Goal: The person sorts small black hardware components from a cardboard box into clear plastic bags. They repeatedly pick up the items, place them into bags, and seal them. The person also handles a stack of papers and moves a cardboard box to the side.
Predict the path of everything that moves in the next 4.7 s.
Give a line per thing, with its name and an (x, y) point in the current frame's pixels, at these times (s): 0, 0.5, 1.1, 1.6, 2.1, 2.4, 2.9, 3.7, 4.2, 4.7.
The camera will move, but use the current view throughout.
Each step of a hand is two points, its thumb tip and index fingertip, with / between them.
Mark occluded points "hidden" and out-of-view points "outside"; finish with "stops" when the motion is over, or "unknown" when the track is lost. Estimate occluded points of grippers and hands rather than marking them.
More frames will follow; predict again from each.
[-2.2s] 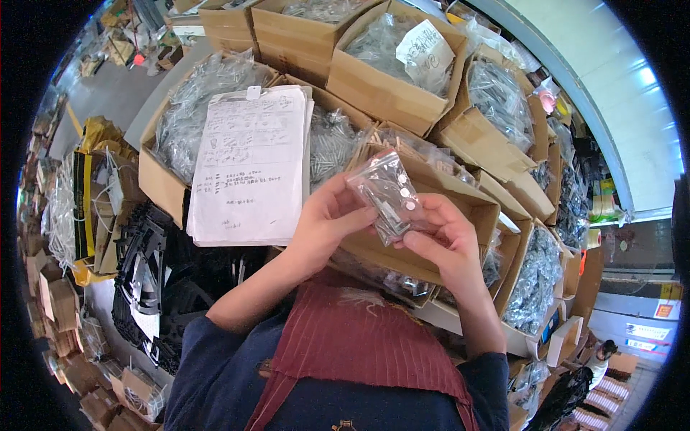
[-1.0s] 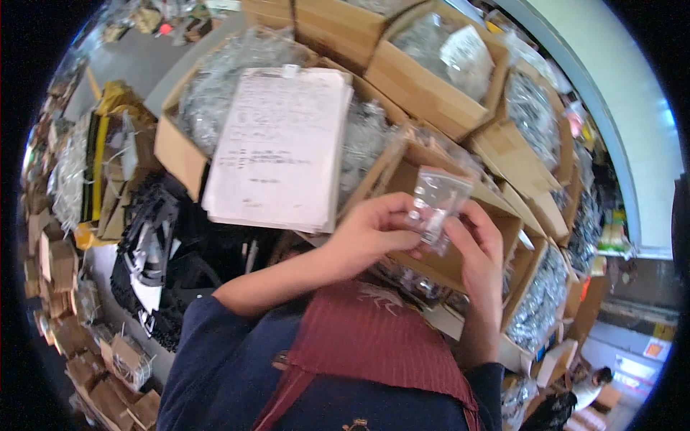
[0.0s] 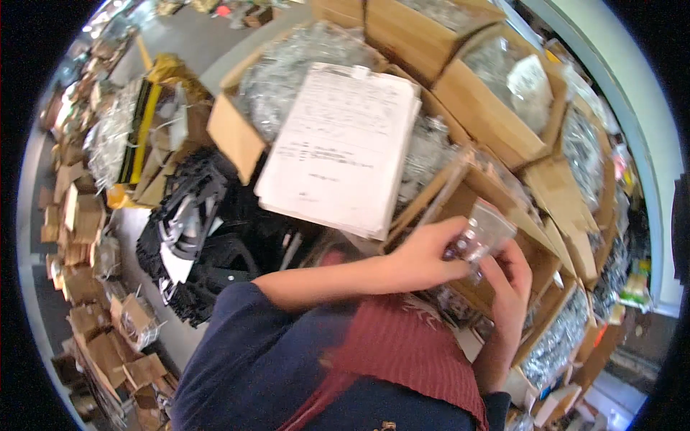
small clear zip bag of hardware: (482, 237) (479, 237) (473, 240) (473, 238) (470, 238) (474, 234) (469, 228) (512, 244) (557, 323) hidden
left hand: (465, 268)/(472, 245) (460, 269)/(468, 244) (459, 270)/(471, 239) (451, 267)/(474, 238) (466, 263)/(476, 241) (470, 263)/(478, 241) (470, 251)/(474, 230) (443, 215)/(455, 223) (405, 183)/(415, 178) (428, 203)/(426, 178)
right hand: (485, 258)/(487, 243) (480, 263)/(483, 240) (475, 262)/(479, 235) (475, 259)/(481, 232) (474, 263)/(477, 233) (484, 255)/(481, 233) (488, 250)/(487, 229) (514, 270)/(522, 251) (553, 344)/(562, 336) (520, 308)/(519, 303)

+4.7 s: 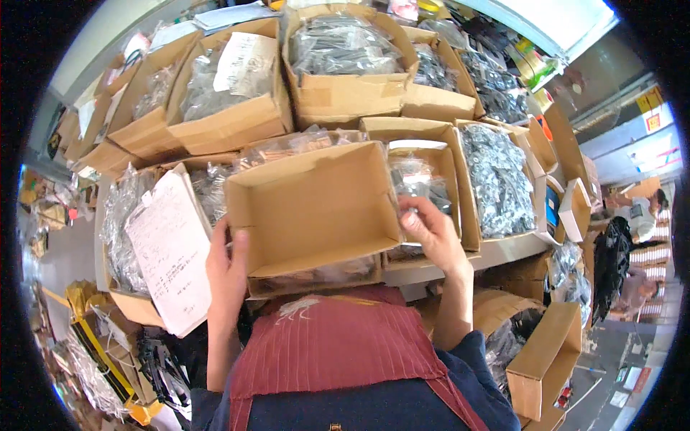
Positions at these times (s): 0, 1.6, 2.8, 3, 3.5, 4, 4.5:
empty brown cardboard box: (313, 207) (261, 189) (266, 186) (271, 187) (312, 202) (350, 211) (582, 204)
small white-edged box of filled bags: (418, 192) (420, 191) (506, 196) (512, 203) stops
left hand: (243, 235)/(231, 218) (197, 223)/(184, 205) (214, 229)/(198, 212) (220, 217)/(205, 203) (223, 226)/(205, 196) (170, 237)/(178, 211) (144, 274)/(132, 277)
right hand: (405, 215)/(407, 209) (461, 233)/(453, 222) (526, 243)/(524, 237) (525, 241)/(531, 231) (471, 228)/(481, 193) (446, 217)/(443, 182) (586, 268)/(583, 259)

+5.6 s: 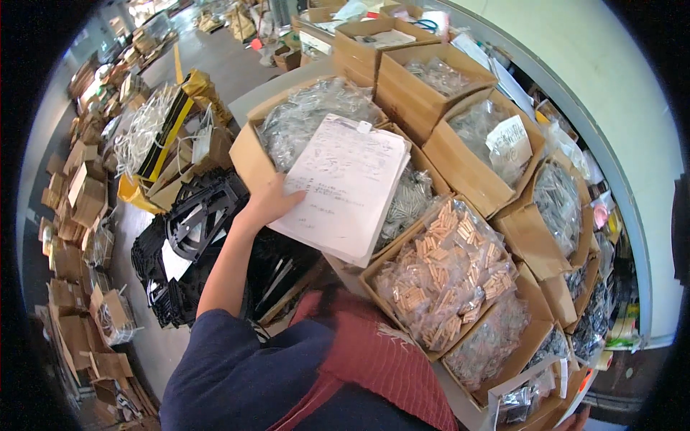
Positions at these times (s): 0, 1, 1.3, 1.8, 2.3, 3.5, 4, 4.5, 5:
clipped stack of handwritten papers: (343, 187) (189, 242) (199, 242) (210, 237) (210, 237) hidden hidden hidden hidden
left hand: (301, 193)/(283, 176) (174, 274)/(181, 273) (182, 277)/(180, 281) (268, 179)/(262, 158) (325, 142)/(332, 130) unknown
right hand: (577, 414)/(587, 409) (503, 297)/(499, 288) (492, 301)/(490, 287) (482, 334)/(487, 318) (460, 375)/(473, 365) (456, 355)/(465, 353) (456, 355)/(466, 353) (456, 356)/(465, 355) (460, 358)/(475, 353)

